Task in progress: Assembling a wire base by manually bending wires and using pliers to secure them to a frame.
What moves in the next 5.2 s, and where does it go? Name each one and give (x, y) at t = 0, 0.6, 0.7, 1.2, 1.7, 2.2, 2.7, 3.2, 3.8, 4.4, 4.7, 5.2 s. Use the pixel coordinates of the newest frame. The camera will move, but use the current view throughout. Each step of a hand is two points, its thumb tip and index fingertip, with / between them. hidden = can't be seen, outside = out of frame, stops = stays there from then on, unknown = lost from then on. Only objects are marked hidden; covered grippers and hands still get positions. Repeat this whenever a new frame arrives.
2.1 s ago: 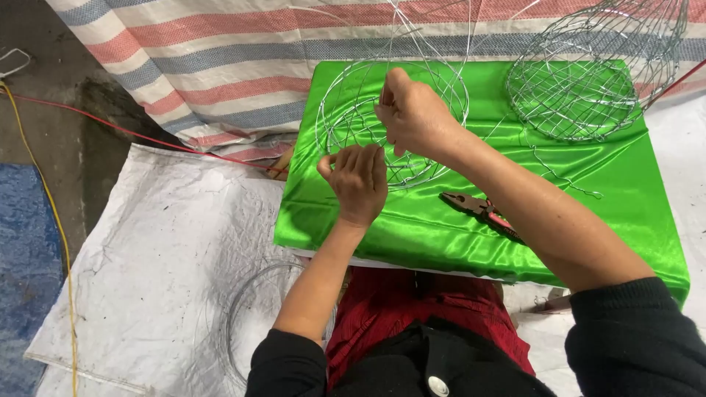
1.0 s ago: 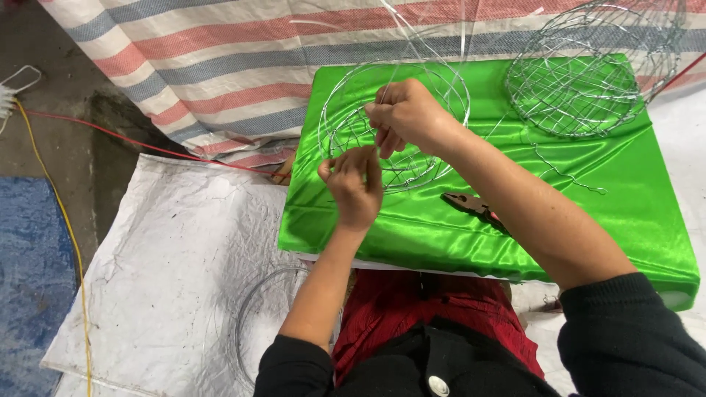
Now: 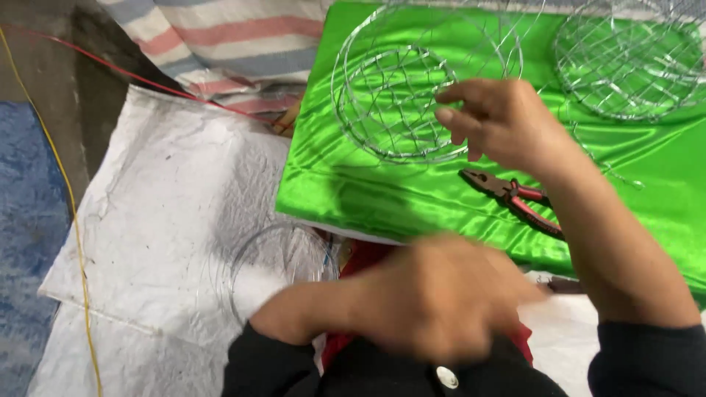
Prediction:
unfinished wire basket frame: (417, 88) (417, 88) (406, 90) (401, 84) (397, 87) (404, 85) (395, 85) (391, 81) (394, 83) stops
right hand: (441, 123)/(440, 110) (513, 93)/(519, 64) (515, 77)/(519, 47) (503, 47)/(491, 16) (503, 43)/(490, 19) (488, 75)/(499, 37) (470, 42)/(475, 45) (412, 21)/(413, 24) outside/(409, 4) (414, 16)/outside outside outside

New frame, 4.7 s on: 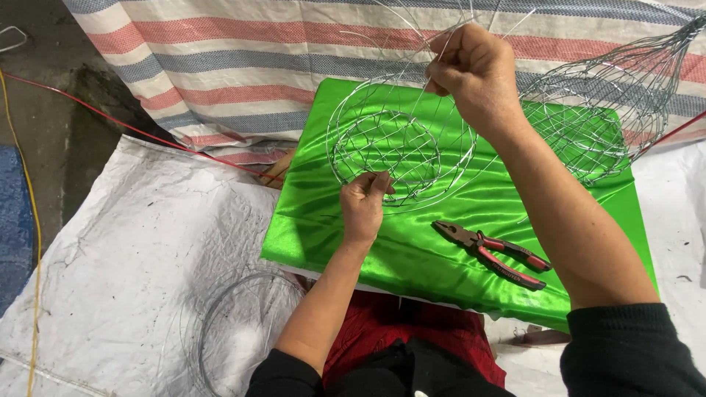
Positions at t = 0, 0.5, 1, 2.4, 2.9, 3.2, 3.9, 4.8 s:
left hand: (389, 177)/(393, 181) (387, 176)/(392, 178) (384, 175)/(391, 178) (388, 162)/(394, 175) (385, 163)/(390, 175) (390, 166)/(392, 176) (382, 161)/(388, 170) (395, 173)/(399, 185)
right hand: (430, 69)/(438, 52) (424, 65)/(436, 40) (415, 78)/(416, 80) (368, 270)/(371, 256) (376, 268)/(376, 253) (386, 277)/(386, 254) (424, 266)/(409, 249) (415, 198)/(405, 218)

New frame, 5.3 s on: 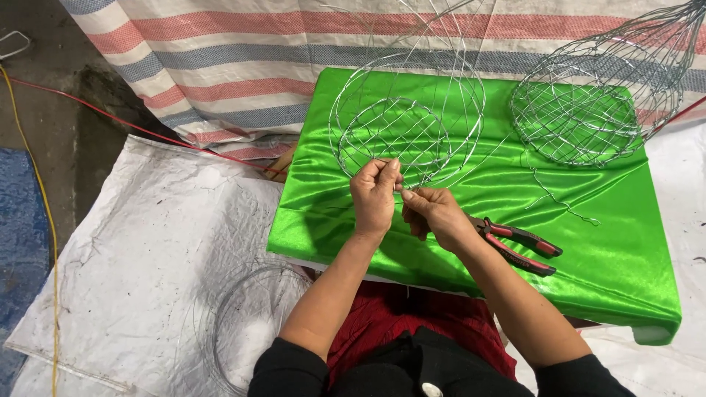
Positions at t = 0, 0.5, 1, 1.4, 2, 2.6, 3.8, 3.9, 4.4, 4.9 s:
right hand: (406, 191)/(407, 211) (409, 181)/(411, 205) (405, 187)/(407, 209) (405, 191)/(406, 210) (410, 178)/(409, 201) (416, 190)/(416, 189) (414, 189)/(406, 191) (409, 193)/(404, 199) (413, 159)/(416, 168) (401, 153)/(398, 163)

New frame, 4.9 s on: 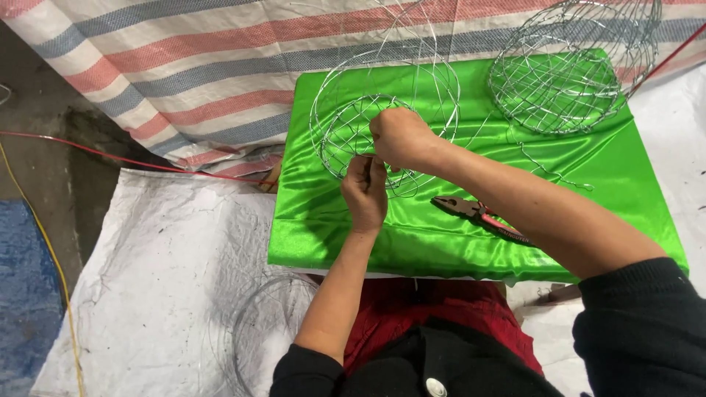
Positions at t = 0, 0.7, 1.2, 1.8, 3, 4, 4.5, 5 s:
unfinished wire basket frame: (382, 124) (391, 120) (405, 127) (399, 123) stops
left hand: (379, 156)/(383, 168) (389, 163)/(393, 169) (392, 165)/(396, 170) (392, 162)/(394, 165) (376, 158)/(390, 164) (381, 155)/(396, 162) (383, 158)/(398, 167) (385, 165)/(388, 155)
right hand: (382, 144)/(381, 154) (383, 108)/(376, 113) (387, 57)/(382, 58) (386, 115)/(380, 123) (376, 112)/(383, 89) (386, 109)/(385, 123) (386, 100)/(385, 121) (449, 157)/(450, 132)

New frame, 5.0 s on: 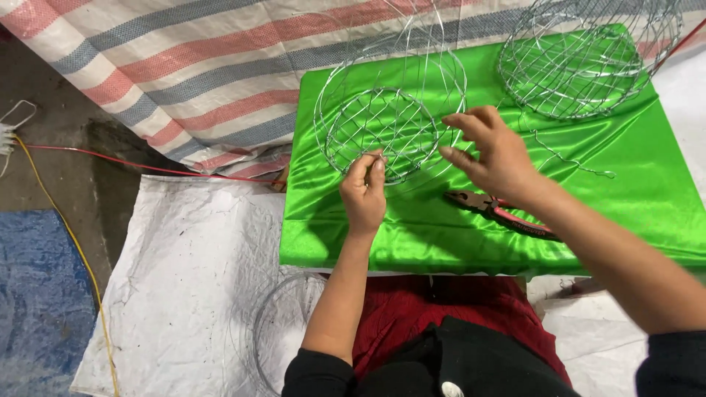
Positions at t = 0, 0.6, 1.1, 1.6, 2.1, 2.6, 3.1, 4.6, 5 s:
unfinished wire basket frame: (387, 115) (391, 110) (388, 106) (374, 98) (369, 84) (386, 87) (378, 88) (386, 95) (388, 96)
red and black pliers: (494, 207) (494, 207) (494, 207) (494, 207) (494, 207) (494, 207) (494, 207) (484, 201) (474, 204)
left hand: (381, 160)/(383, 150) (376, 159)/(378, 153) (352, 152)/(324, 125) (348, 140)/(314, 119) (325, 154)/(286, 131) (355, 134)/(366, 135) (351, 118)/(356, 126) (362, 118)/(365, 119) (367, 117)/(368, 120)
right hand: (445, 147)/(445, 121) (413, 142)/(432, 141) (411, 128)/(428, 126) (351, 106)/(364, 85) (365, 107)/(369, 86) (362, 117)/(370, 94) (373, 120)/(401, 104) (489, 218)/(499, 210) (489, 228)/(471, 220)

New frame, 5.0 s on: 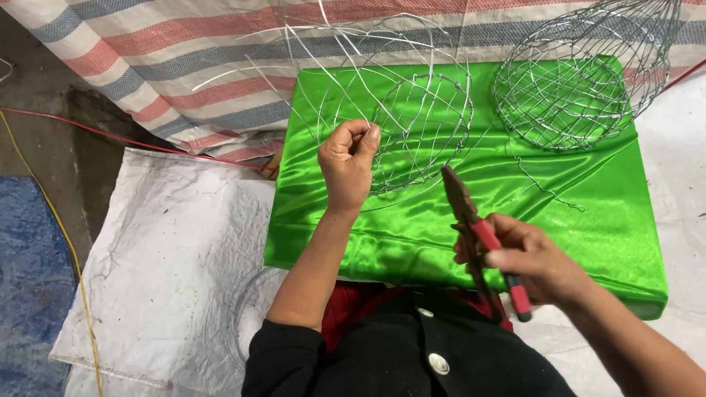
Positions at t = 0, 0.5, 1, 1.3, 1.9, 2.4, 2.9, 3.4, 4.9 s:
unfinished wire basket frame: (402, 110) (400, 108) (395, 108) (393, 108) (389, 105) (387, 104) (386, 101) (375, 97) (379, 106)
red and black pliers: (477, 232) (414, 223) (402, 222) (399, 213) (400, 204) (401, 201) (399, 201) (398, 214) (422, 218)
left hand: (378, 129)/(378, 132) (374, 126)/(375, 130) (374, 124)/(374, 128) (373, 122)/(374, 125) (372, 121)/(372, 125) (368, 120)/(370, 126) (360, 118)/(363, 127) (348, 118)/(354, 121) (358, 129)/(364, 139)
right hand: (487, 253)/(469, 242) (411, 265)/(417, 238) (394, 255)/(405, 235) (388, 239)/(400, 224) (390, 223)/(403, 218) (389, 219)/(400, 214) (387, 216)/(397, 210) (391, 236)/(400, 225) (432, 226)/(428, 219)

